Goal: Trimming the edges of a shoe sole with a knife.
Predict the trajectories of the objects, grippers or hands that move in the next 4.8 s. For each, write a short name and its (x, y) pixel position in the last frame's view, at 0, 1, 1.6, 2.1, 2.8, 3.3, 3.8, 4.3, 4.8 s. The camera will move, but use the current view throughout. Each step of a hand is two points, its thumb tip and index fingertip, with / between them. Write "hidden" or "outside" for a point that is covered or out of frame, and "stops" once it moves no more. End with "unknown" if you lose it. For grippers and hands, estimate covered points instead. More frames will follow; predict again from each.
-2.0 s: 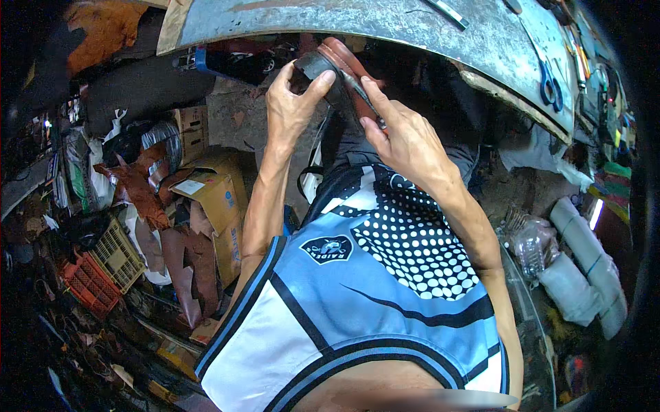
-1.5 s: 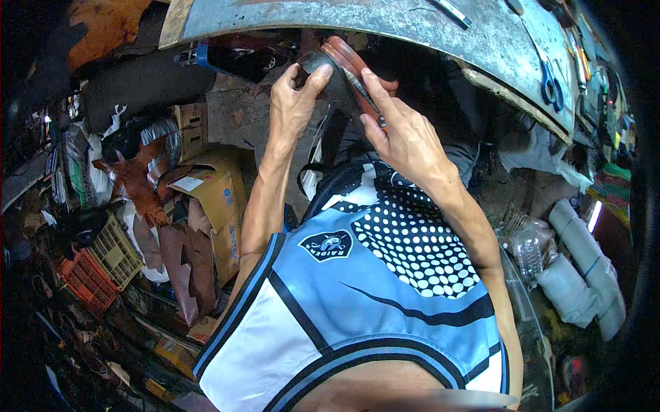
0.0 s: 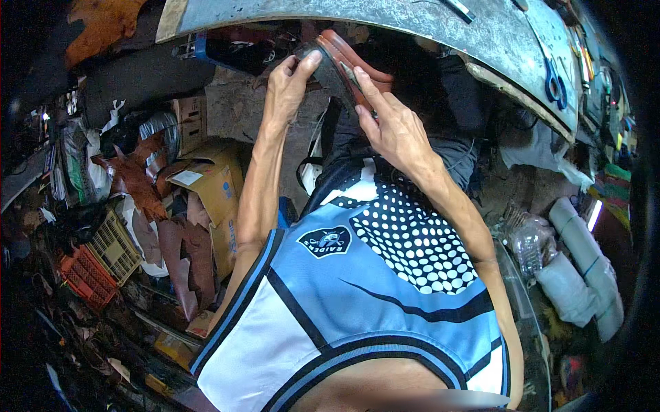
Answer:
brown leather shoe with black sole: (349, 72) (351, 75) (352, 75) (355, 75) (351, 75) (351, 75) (351, 78) (359, 78) (374, 66)
knife with orange handle: (367, 105) (365, 103) (365, 104) (367, 101) (364, 97) (365, 93) (368, 92) (380, 87) (441, 126)
left hand: (315, 55)/(318, 63) (319, 54)/(321, 62) (318, 54)/(321, 64) (322, 54)/(324, 64) (322, 55)/(322, 64) (324, 54)/(323, 60) (331, 57)/(326, 62) (343, 64)/(332, 62) (317, 9)/(329, 18)
right hand: (359, 113)/(358, 68) (361, 112)/(360, 69) (360, 113)/(359, 71) (362, 110)/(362, 67) (360, 107)/(359, 64) (359, 103)/(358, 59) (363, 99)/(360, 57) (376, 97)/(371, 52) (432, 115)/(438, 74)

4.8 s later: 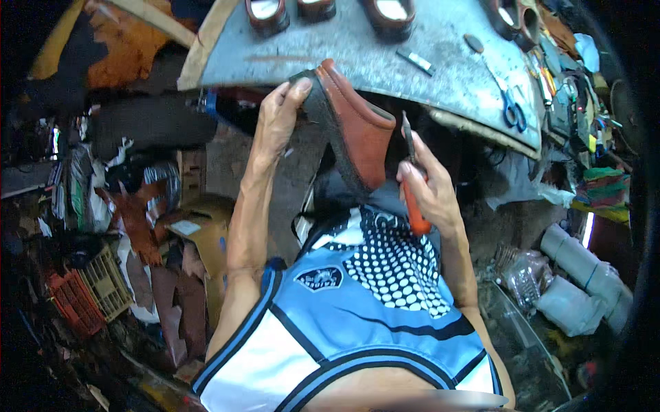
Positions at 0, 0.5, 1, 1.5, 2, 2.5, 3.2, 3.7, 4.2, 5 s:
brown leather shoe with black sole: (352, 128) (365, 60) (363, 52) (363, 52) (363, 52) (363, 52) (363, 52) (367, 60) (362, 61) (358, 84)
knife with orange handle: (412, 175) (427, 166) (386, 154) (368, 158) (361, 167) (358, 168) (443, 84) (414, 47) (436, 66) hidden
left hand: (304, 79)/(315, 86) outside/(312, 26) (342, 87)/(351, 77) (339, 91)/(352, 82) (323, 91)/(340, 96) (313, 84)/(338, 94) (220, 93)/(215, 89) (313, 8)/(300, 9) (324, 12)/outside (350, 54)/(307, 26)
right hand: (404, 166)/(407, 129) (420, 153)/(419, 116) (368, 152)/(366, 109) (343, 157)/(347, 122) (340, 167)/(342, 122) (342, 166)/(331, 130) (420, 71)/(420, 26) (392, 34)/(396, 9) (410, 62)/(427, 9) unknown

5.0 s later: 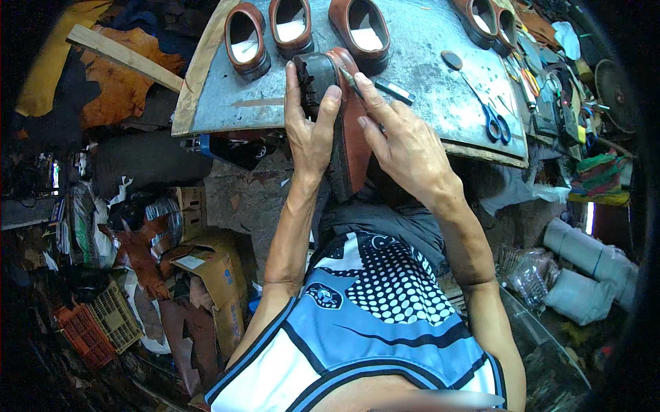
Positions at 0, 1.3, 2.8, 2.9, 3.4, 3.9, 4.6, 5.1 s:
knife with orange handle: hidden (371, 137) (375, 155) (372, 155) (369, 158) (373, 168) (373, 164) (374, 163)
left hand: (336, 93)/(296, 68) (324, 83)/(308, 68) (324, 84)/(299, 69) (325, 86)/(302, 69) (328, 88)/(299, 71) (326, 89)/(298, 70) (324, 87)/(300, 67) (322, 84)/(298, 70)

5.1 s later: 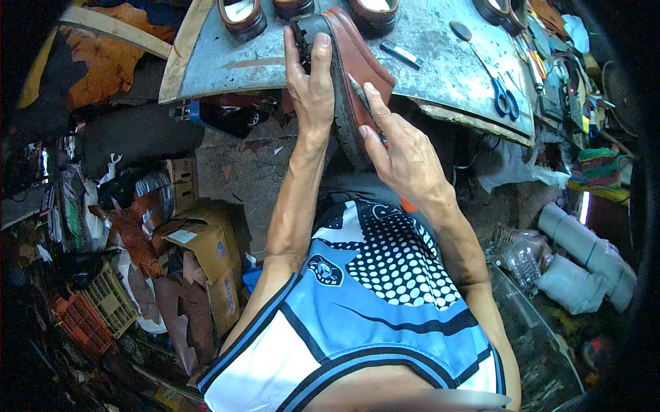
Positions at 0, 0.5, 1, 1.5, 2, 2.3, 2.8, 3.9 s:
brown leather shoe with black sole: (352, 84) (350, 86) (350, 84) (351, 92) (353, 77) (345, 103) (345, 102) (350, 93)
knife with orange handle: (376, 128) (374, 125) (373, 122) (377, 106) (373, 81) (367, 82) (368, 86) (378, 76)
left hand: (321, 41)/(295, 29) (323, 41)/(297, 29) (324, 41)/(302, 28) (329, 38)/(313, 26) (325, 29)/(312, 16) (333, 49)/(316, 38) (338, 46)/(321, 36) (335, 30)/(329, 26)
right hand: (366, 133)/(372, 85) (364, 132)/(370, 84) (363, 129)/(368, 81) (370, 112)/(371, 66) (373, 109)/(371, 63) (371, 104)/(370, 61) (374, 110)/(374, 62) (385, 100)/(378, 53)

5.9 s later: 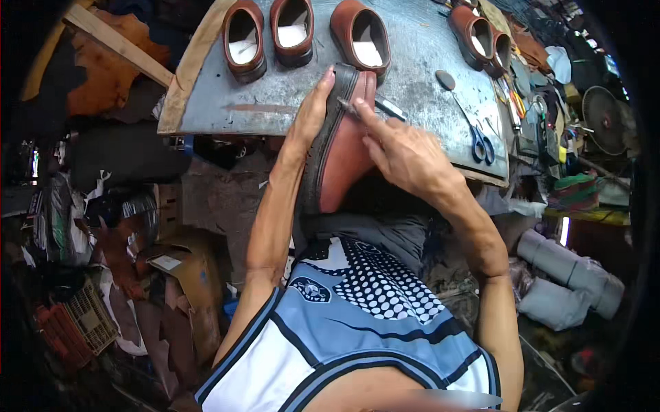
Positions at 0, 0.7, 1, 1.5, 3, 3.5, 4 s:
knife with orange handle: (363, 119) (362, 142) (366, 136) (372, 133) (359, 140) (364, 132) (363, 136)
left hand: (326, 78)/(353, 81) (327, 87)/(358, 99) (329, 85)/(358, 100) (324, 86)/(358, 91) (327, 86)/(350, 87) (328, 88)/(353, 86) (321, 86)/(345, 85)
right hand: (370, 147)/(363, 105) (371, 165)/(364, 123) (374, 161)/(367, 119) (375, 151)/(369, 107) (369, 164)/(361, 122) (373, 154)/(365, 111) (372, 160)/(364, 118)

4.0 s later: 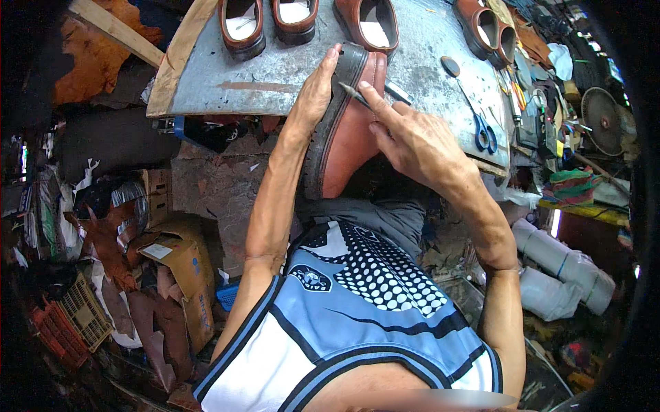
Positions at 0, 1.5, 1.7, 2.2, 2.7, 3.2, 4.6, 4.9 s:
brown leather shoe with black sole: (345, 122) (344, 122) (347, 122) (353, 115) (341, 92) (359, 70) (350, 100) (346, 108)
knife with orange handle: (367, 105) (351, 131) (350, 139) (325, 189) (405, 182) (404, 162) (391, 136) (389, 150)
left hand: (323, 54)/(347, 55) (338, 55)/(360, 64) (339, 53)/(364, 63) (341, 51)/(363, 60) (315, 19)/(329, 26) (383, 86)/(385, 74) (345, 96)/(327, 71) (339, 114)/(325, 88)
right hand: (376, 130)/(369, 88) (373, 158)/(356, 112) (370, 166)/(351, 120) (356, 205)/(332, 170) (396, 176)/(400, 126) (397, 152)/(389, 108) (385, 108)/(396, 67) (380, 132)/(383, 93)

